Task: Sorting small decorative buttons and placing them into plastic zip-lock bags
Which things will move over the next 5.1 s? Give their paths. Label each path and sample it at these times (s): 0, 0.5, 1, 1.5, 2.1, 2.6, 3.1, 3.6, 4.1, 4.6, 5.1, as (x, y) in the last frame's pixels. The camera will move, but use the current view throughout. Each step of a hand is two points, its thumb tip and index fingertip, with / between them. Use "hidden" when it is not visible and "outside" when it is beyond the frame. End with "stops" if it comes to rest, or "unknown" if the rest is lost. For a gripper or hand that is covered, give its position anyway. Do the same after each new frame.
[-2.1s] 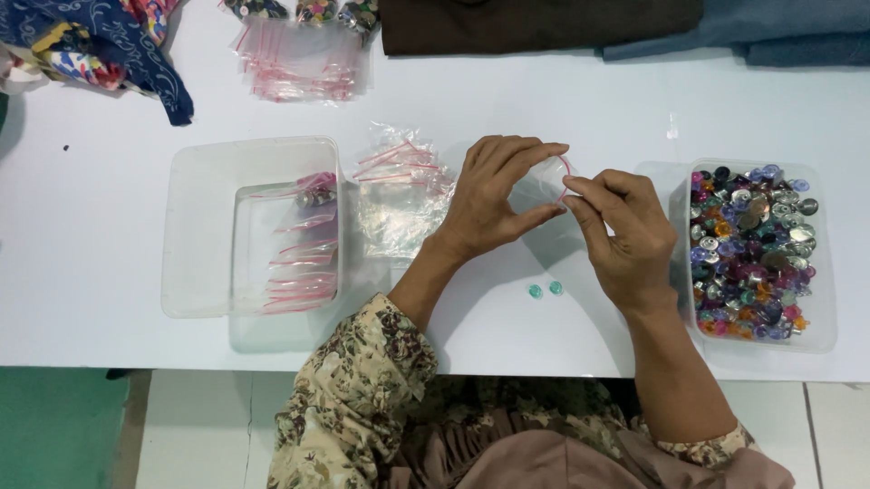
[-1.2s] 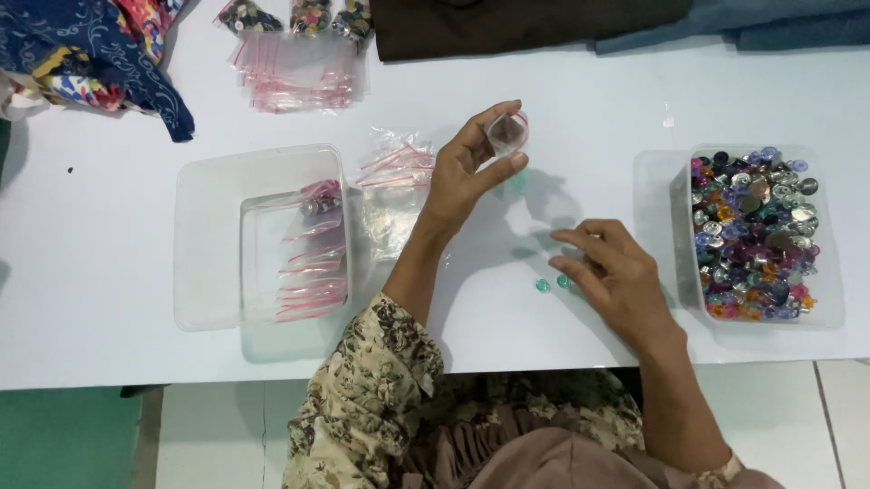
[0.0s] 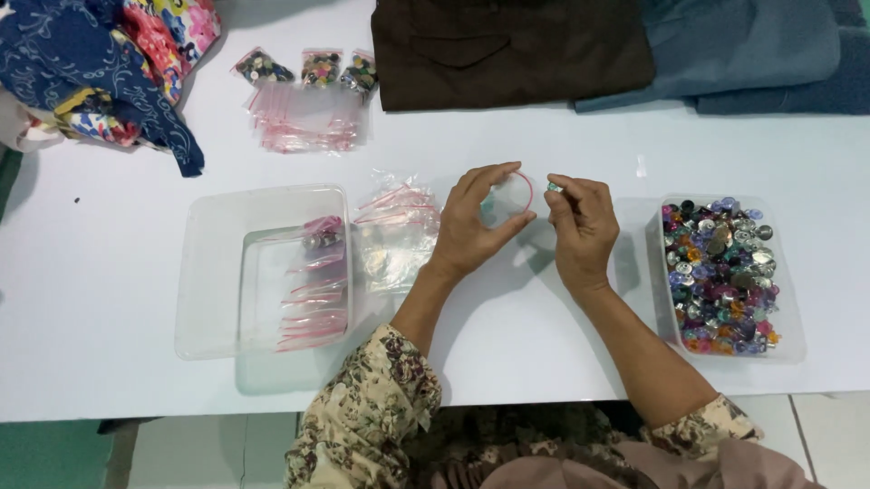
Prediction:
small clear zip-lock bag with teal buttons: (506, 198) (508, 201) (524, 212) (500, 205) (543, 186) (557, 183) (546, 172) (535, 181) (541, 196) (550, 194) (548, 195)
left hand: (534, 217)/(516, 164) (534, 218)/(518, 166) (540, 231)/(532, 182) (486, 181)/(509, 157) (526, 216)/(523, 191) (539, 224)/(534, 185) (522, 214)/(519, 179) (524, 210)/(522, 184) (522, 202)/(522, 196) (533, 208)/(530, 201) (530, 208)/(527, 210)
right hand: (554, 190)/(552, 177) (541, 205)/(542, 185) (546, 201)/(540, 183) (520, 210)/(521, 182) (543, 192)/(544, 188) (544, 197)/(547, 195) (533, 204)/(544, 167) (521, 214)/(533, 187) (529, 207)/(537, 184) (541, 200)/(550, 173) (532, 207)/(551, 165)

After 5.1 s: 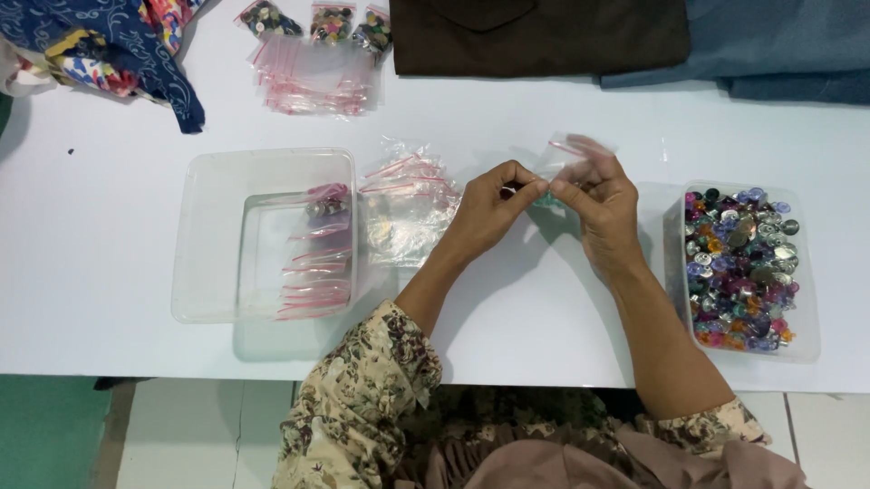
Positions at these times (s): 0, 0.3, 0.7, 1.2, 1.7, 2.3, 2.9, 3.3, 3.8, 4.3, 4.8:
small clear zip-lock bag with teal buttons: (565, 173) (574, 170) (577, 183) (563, 167) (553, 168) (560, 169) (560, 179) (559, 169) (549, 159) (546, 154) (560, 171)
left hand: (546, 184)/(542, 187) (557, 194)/(553, 191) (559, 216)/(551, 203) (549, 189)/(541, 177) (507, 174)/(517, 135) (509, 176)/(526, 145) (536, 185)/(535, 180) (546, 183)/(543, 171) (536, 172)/(534, 163) (546, 183)/(544, 175) (551, 200)/(546, 192)
right hand: (548, 184)/(571, 140) (559, 176)/(588, 130) (556, 184)/(591, 129) (549, 181)/(557, 172) (544, 182)/(557, 183) (550, 179)/(558, 172) (538, 187)/(542, 175) (539, 187)/(546, 175) (548, 181)/(552, 175) stops

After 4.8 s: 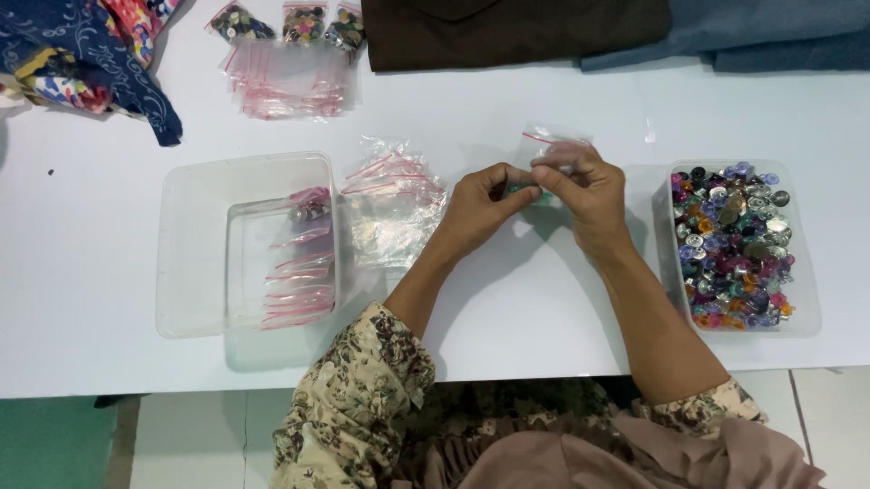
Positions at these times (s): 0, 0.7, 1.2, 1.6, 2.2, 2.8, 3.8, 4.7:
small clear zip-lock bag with teal buttons: (546, 163) (547, 165) (534, 185) (532, 187) (527, 197) (430, 212) (319, 200) (296, 209)
left hand: (539, 194)/(534, 185) (544, 187)/(533, 157) (532, 176)/(529, 166) (528, 177)/(524, 169) (517, 191)/(514, 184) (313, 269)/(295, 212) (319, 240)/(321, 219) (608, 279)/(608, 271)
right hand: (537, 171)/(542, 163) (540, 170)/(547, 161) (542, 170)/(541, 160) (543, 172)/(545, 165) (547, 179)/(549, 173) (454, 184)/(455, 175) (322, 213)/(310, 207) (604, 262)/(593, 245)

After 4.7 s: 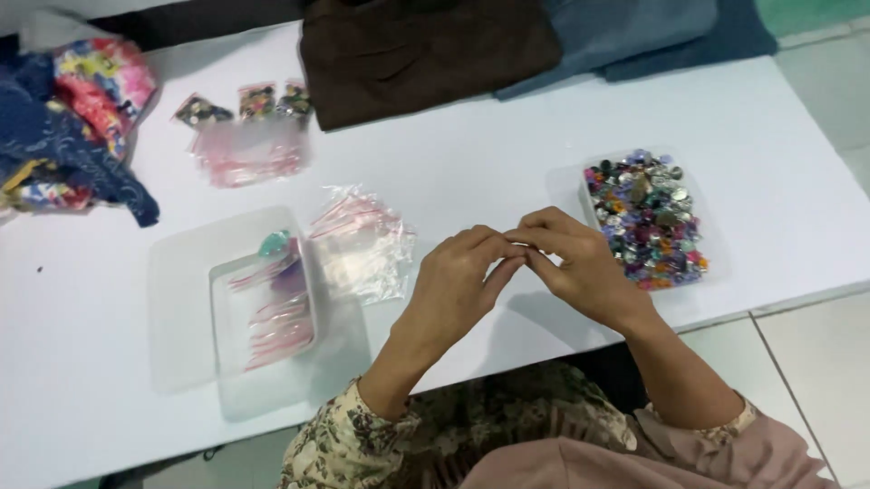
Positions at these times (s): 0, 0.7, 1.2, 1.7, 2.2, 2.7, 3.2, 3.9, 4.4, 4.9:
translucent purple button: hidden hidden hidden hidden (506, 218) (457, 240) stops
translucent purple button: hidden hidden hidden hidden (523, 220) (468, 236) stops
translucent purple button: hidden hidden hidden hidden hidden hidden hidden hidden (555, 252) (457, 269)
translucent purple button: hidden hidden hidden hidden hidden hidden hidden hidden (587, 238) (473, 265)
left hand: (519, 262)/(518, 255) (605, 224)/(603, 211) (619, 210)/(622, 205) (620, 207)/(623, 199) (505, 222)/(504, 212) (452, 250)/(451, 228) (531, 239)/(531, 223) (604, 239)/(602, 225) (558, 258)/(560, 243) (461, 274)/(457, 263)
right hand: (521, 252)/(506, 239) (626, 244)/(632, 218) (672, 206)/(669, 194) (653, 221)/(648, 207) (534, 225)/(527, 218) (478, 242)/(468, 227) (566, 247)/(560, 233) (648, 232)/(650, 220) (590, 240)/(594, 225) (473, 265)/(472, 255)

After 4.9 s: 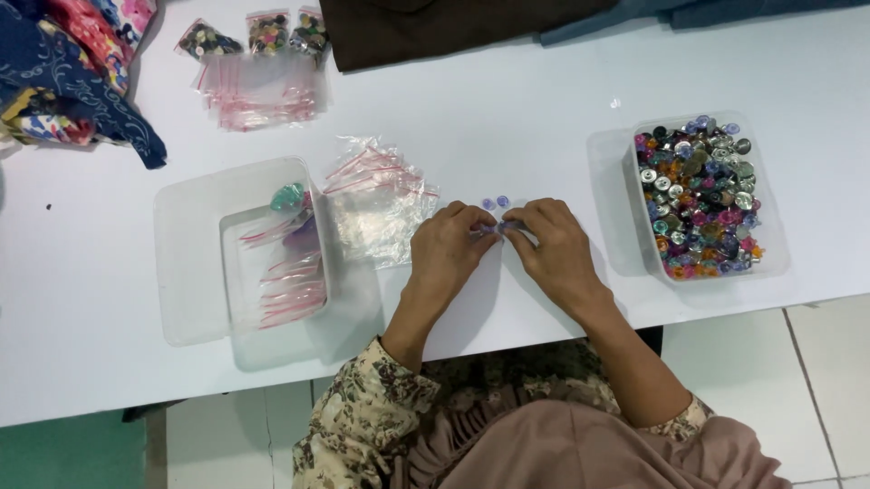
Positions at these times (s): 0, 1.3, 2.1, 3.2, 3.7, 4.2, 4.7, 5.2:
translucent purple button: hidden hidden hidden (492, 250) (487, 248) (489, 252) (473, 256) (473, 256)
left hand: (492, 236)/(489, 225) (643, 195)/(640, 189) (686, 212)/(681, 210) (488, 250)/(485, 245) (481, 254)/(481, 243) (492, 259)/(486, 246) (607, 254)/(603, 246) (640, 210)/(640, 213)
right hand: (508, 228)/(508, 217) (658, 219)/(663, 198) (725, 205)/(729, 196) (509, 245)/(506, 237) (503, 255)/(499, 240) (503, 254)/(498, 235) (641, 281)/(644, 262) (695, 259)/(693, 245)

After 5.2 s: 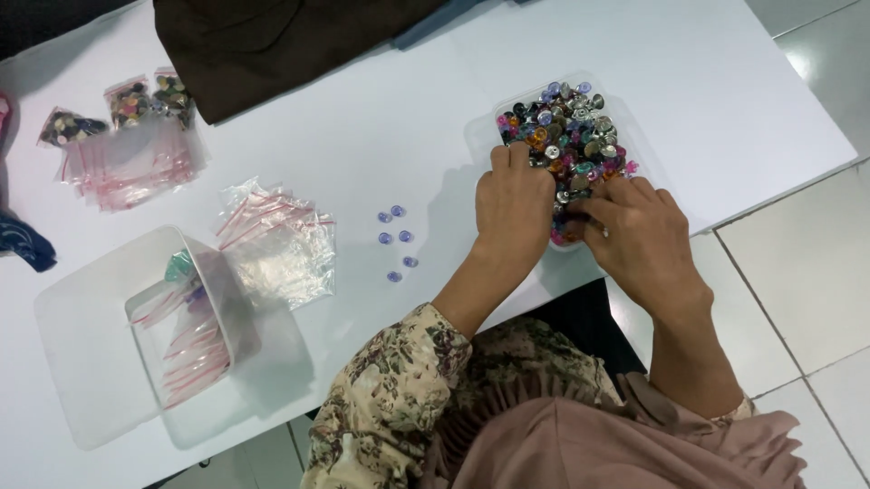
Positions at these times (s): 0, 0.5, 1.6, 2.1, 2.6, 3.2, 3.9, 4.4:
translucent purple button: hidden (516, 179) (379, 188) stops
translucent purple button: hidden (557, 195) (385, 185) stops
left hand: (530, 189)/(529, 192) (513, 188)/(512, 175) (368, 196)/(372, 180) (365, 195)/(369, 176) (364, 194)/(365, 176) (372, 226)/(362, 188) (378, 251)/(377, 235) (384, 284)/(379, 271)
right hand: (590, 224)/(584, 211) (555, 199)/(558, 188) (383, 186)/(378, 177) (388, 182)/(377, 169) (389, 181)/(380, 165) (379, 203)/(381, 180) (393, 244)/(394, 228) (389, 269)/(400, 259)

